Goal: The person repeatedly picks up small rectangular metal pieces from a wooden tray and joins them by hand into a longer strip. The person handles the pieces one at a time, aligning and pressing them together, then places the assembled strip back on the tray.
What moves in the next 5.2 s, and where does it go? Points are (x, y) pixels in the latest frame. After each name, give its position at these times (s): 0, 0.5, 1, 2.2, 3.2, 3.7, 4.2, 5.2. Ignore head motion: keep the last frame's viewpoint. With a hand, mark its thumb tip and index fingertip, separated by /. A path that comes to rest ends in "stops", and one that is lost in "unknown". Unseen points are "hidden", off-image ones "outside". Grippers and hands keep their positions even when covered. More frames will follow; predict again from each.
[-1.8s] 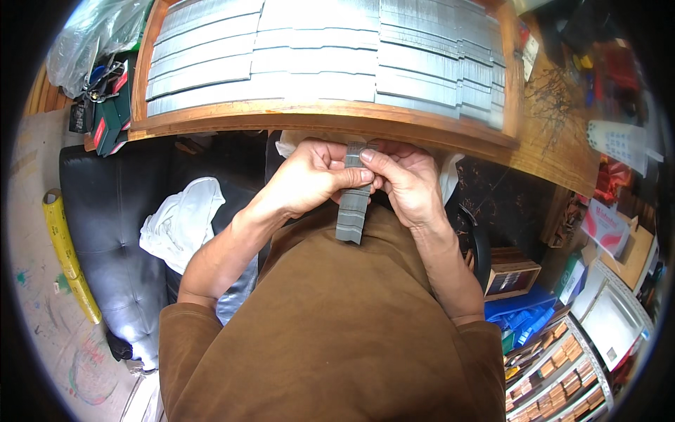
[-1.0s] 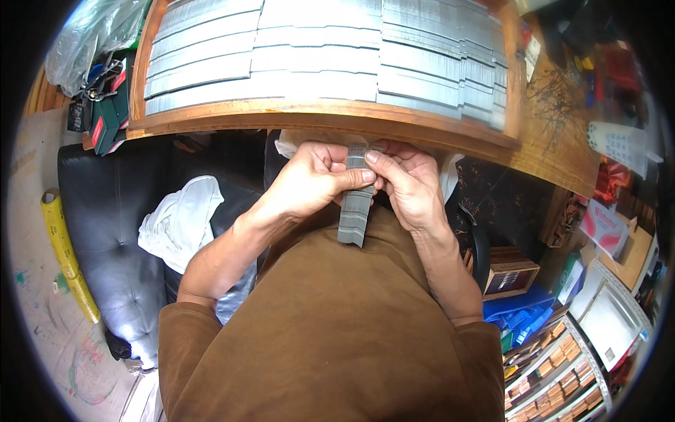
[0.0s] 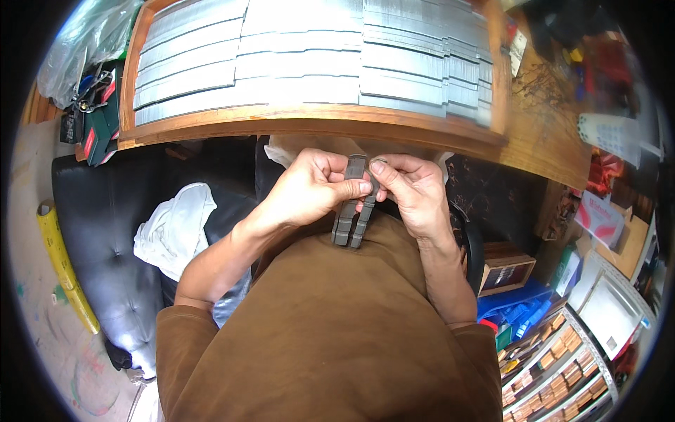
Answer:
stack of thin grey metal strips: (353, 203) (356, 200) (348, 197) (345, 194) (355, 219) (349, 195) (349, 201) (346, 193)
left hand: (372, 184)/(373, 190) (369, 182)/(371, 182) (368, 183)/(368, 182) (360, 171)/(363, 173) (361, 205)/(372, 205) (363, 171)/(367, 171) (364, 179)/(366, 178) (361, 171)/(364, 170)
right hand: (375, 165)/(368, 163) (385, 168)/(379, 168) (514, 162)/(506, 160) (354, 153)/(347, 151) (361, 189)/(354, 186) (356, 156)/(349, 159) (356, 161)/(350, 152) (353, 153)/(354, 147)

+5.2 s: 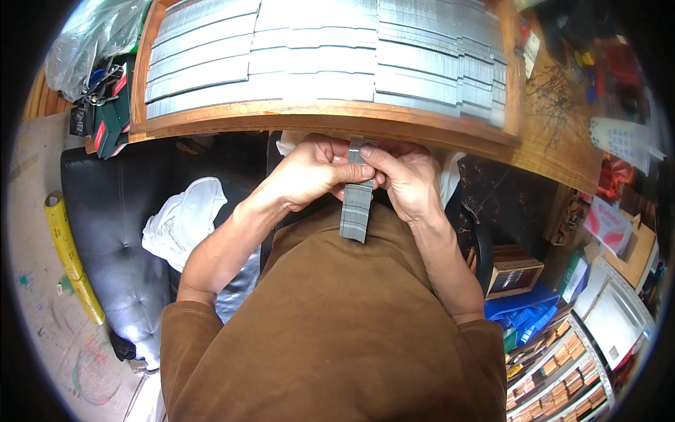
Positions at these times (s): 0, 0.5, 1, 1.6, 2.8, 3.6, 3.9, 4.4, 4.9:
stack of thin grey metal strips: (358, 191) (358, 191) (358, 191) (359, 194) (368, 206) (361, 190) (360, 195) (363, 205) (360, 197)
left hand: (374, 169)/(376, 168) (372, 170)/(376, 170) (372, 168)/(375, 168) (373, 173)/(375, 172) (383, 187)/(389, 186) (375, 165)/(376, 167) (377, 173)/(378, 174) (382, 180)/(381, 183) (377, 177)/(377, 178)
right hand: (366, 151)/(366, 144) (367, 152)/(364, 145) (370, 150)/(369, 137) (368, 153)/(365, 156) (386, 168)/(378, 170) (369, 147)/(363, 139) (367, 155)/(359, 155) (382, 150)/(366, 161) (367, 159)/(361, 156)

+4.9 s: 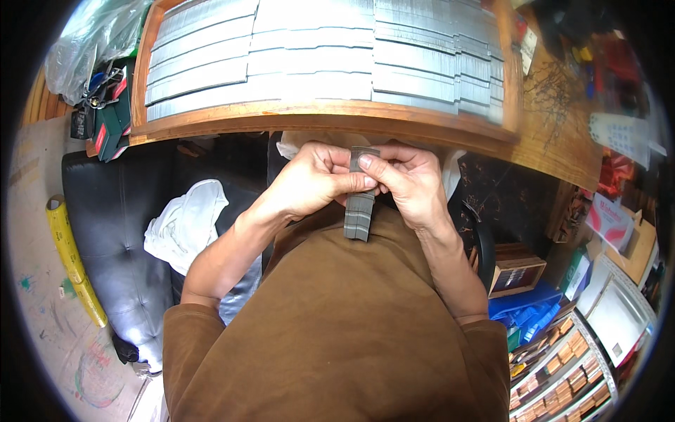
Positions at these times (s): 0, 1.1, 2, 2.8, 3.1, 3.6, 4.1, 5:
stack of thin grey metal strips: (361, 196) (362, 200) (363, 201) (367, 200) (368, 207) (368, 198) (375, 185) (376, 185)
left hand: (377, 176)/(377, 177) (377, 181)/(380, 182) (379, 183)/(384, 180) (385, 186)/(387, 185) (384, 188)/(388, 189) (384, 180)/(385, 177) (389, 166)/(389, 165) (390, 196)/(391, 182)
right hand: (366, 158)/(361, 156) (371, 162)/(371, 154) (375, 161)/(372, 161) (476, 164)/(465, 165) (384, 165)/(377, 167) (390, 198)/(399, 189) (358, 248)/(358, 235) (356, 246)/(357, 236)

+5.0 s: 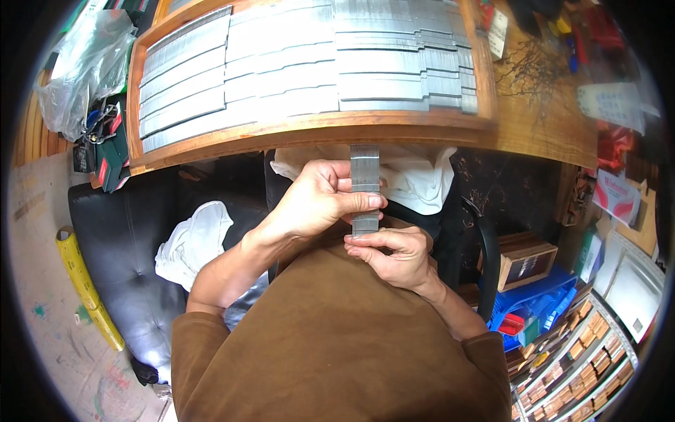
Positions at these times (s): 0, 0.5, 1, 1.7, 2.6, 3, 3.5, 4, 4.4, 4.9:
stack of thin grey metal strips: (365, 191) (360, 203) (357, 203) (359, 205) (360, 206) (358, 209) (358, 211) (343, 202) (355, 207) (360, 214)
left hand: (379, 201)/(379, 186) (372, 208)/(376, 192) (371, 206)/(374, 194) (372, 210)/(378, 195) (373, 208)/(380, 193) (372, 213)/(378, 197) (372, 214)/(379, 201) (360, 203)/(364, 188) (372, 214)/(378, 199) (372, 217)/(382, 203)
right hand: (353, 253)/(352, 243) (362, 175)/(357, 170) (356, 168)/(351, 161) (359, 168)/(357, 158) (361, 164)/(359, 155) (362, 170)/(355, 172) (365, 169)/(359, 173) (549, 136)/(538, 130) (418, 171)/(407, 173) (365, 171)/(360, 173)

